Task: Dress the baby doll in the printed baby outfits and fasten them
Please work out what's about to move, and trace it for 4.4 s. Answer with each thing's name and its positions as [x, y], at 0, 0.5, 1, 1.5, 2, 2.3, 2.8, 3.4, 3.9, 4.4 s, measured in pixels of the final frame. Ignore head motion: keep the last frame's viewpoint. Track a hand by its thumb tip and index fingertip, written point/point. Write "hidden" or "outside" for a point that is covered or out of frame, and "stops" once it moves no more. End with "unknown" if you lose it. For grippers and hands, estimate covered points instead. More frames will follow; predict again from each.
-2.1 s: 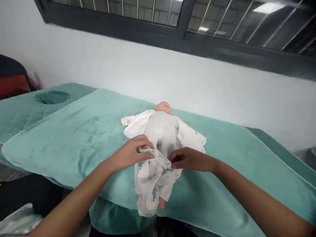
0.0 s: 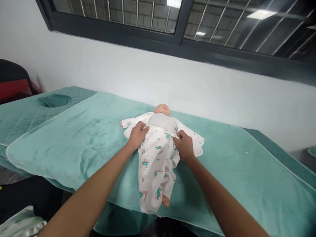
left hand: [148, 127]/[145, 129] [146, 131]/[147, 131] [144, 130]/[147, 129] [144, 133]/[148, 130] [145, 133]/[149, 128] [153, 130]/[149, 131] [148, 122]/[145, 124] [148, 124]/[148, 123] [147, 131]/[148, 130] [145, 138]/[148, 134]
right hand: [175, 137]/[180, 139] [172, 144]/[174, 142] [179, 147]/[182, 154] [175, 141]/[178, 145] [176, 133]/[175, 134] [172, 126]/[172, 130] [168, 121]/[172, 127] [169, 123]/[173, 127] [172, 125]/[175, 130] [174, 139]/[173, 138]

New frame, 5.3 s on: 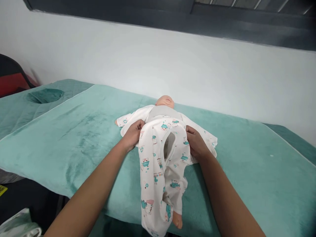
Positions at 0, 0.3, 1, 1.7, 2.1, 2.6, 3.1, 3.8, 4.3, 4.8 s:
white printed baby pants: [163, 170] [159, 172] [159, 171] [156, 173] [153, 172] [158, 174] [158, 175] [159, 166] [157, 164] [159, 161]
left hand: [147, 131]/[143, 130] [148, 132]/[147, 129] [154, 133]/[155, 131] [151, 131]/[152, 129] [152, 134]/[149, 132] [145, 125]/[146, 126] [149, 127]/[147, 128] [152, 112]/[149, 113] [150, 112]/[149, 116] [145, 119]/[146, 119]

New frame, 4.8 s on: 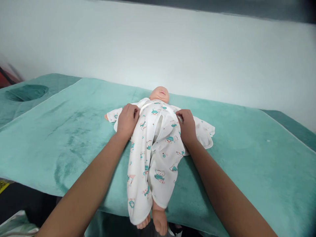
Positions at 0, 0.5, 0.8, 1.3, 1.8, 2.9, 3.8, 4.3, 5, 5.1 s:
white printed baby pants: [155, 155] [155, 154] [156, 155] [158, 155] [157, 155] [155, 154] [150, 160] [150, 161] [153, 168] [153, 168]
left hand: [138, 112]/[139, 111] [141, 124]/[144, 122] unknown
right hand: [177, 117]/[174, 115] [173, 126]/[168, 123] [172, 125]/[166, 119] [173, 121]/[170, 122] [173, 124]/[174, 127] [174, 128]/[168, 128] [164, 148]/[161, 136] [162, 156]/[160, 142] [184, 161]/[170, 164] [193, 163]/[178, 161]

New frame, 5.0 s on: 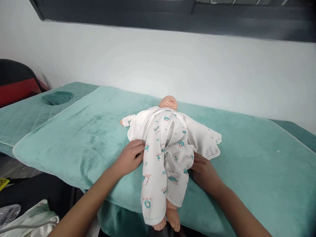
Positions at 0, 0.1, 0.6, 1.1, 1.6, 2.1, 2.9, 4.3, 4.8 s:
white printed baby shirt: [168, 127] [168, 127] [168, 130] [169, 130] [167, 133] stops
left hand: [145, 150]/[146, 154] [139, 140]/[140, 137] [138, 126]/[136, 131] [168, 147]/[163, 151] [153, 120]/[155, 120] [168, 106]/[168, 110] [172, 105]/[171, 107] [172, 108]/[171, 106] [169, 111]/[170, 106]
right hand: [191, 165]/[178, 167] [200, 167]/[186, 164] [209, 144]/[214, 148] [176, 156]/[176, 159] [175, 121]/[177, 122] [175, 110]/[176, 114] [175, 104]/[174, 108] [170, 110]/[172, 108] [170, 110]/[172, 108]

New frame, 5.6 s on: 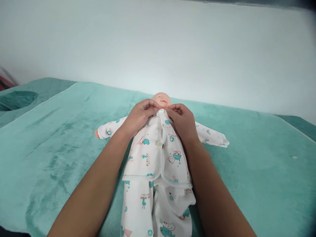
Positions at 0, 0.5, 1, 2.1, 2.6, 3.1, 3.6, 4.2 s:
left hand: [159, 110]/[161, 110] [162, 128]/[161, 129] [165, 121]/[164, 124] [164, 126]/[160, 126] [157, 127]/[160, 123] [159, 126]/[158, 119] [161, 124]/[159, 120] [160, 135]/[157, 134]
right hand: [167, 110]/[169, 110] [162, 130]/[176, 137] [167, 122]/[167, 130] [159, 129]/[164, 124] [160, 129]/[164, 123] [162, 125]/[164, 124] [164, 124]/[165, 124] [158, 134]/[169, 142]

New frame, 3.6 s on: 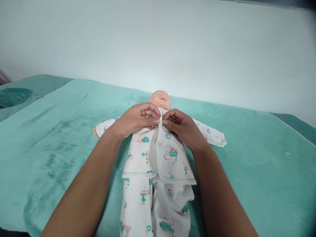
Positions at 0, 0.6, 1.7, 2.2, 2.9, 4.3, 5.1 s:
left hand: [161, 121]/[159, 117] [160, 132]/[156, 132] [159, 143]/[156, 138] [159, 143]/[156, 139] [157, 142]/[153, 136] [162, 143]/[158, 137] [161, 142]/[158, 137]
right hand: [163, 121]/[165, 122] [158, 132]/[168, 139] [159, 144]/[164, 153] [158, 148]/[162, 143] [159, 143]/[162, 140] [158, 141]/[164, 138] [158, 142]/[164, 138]

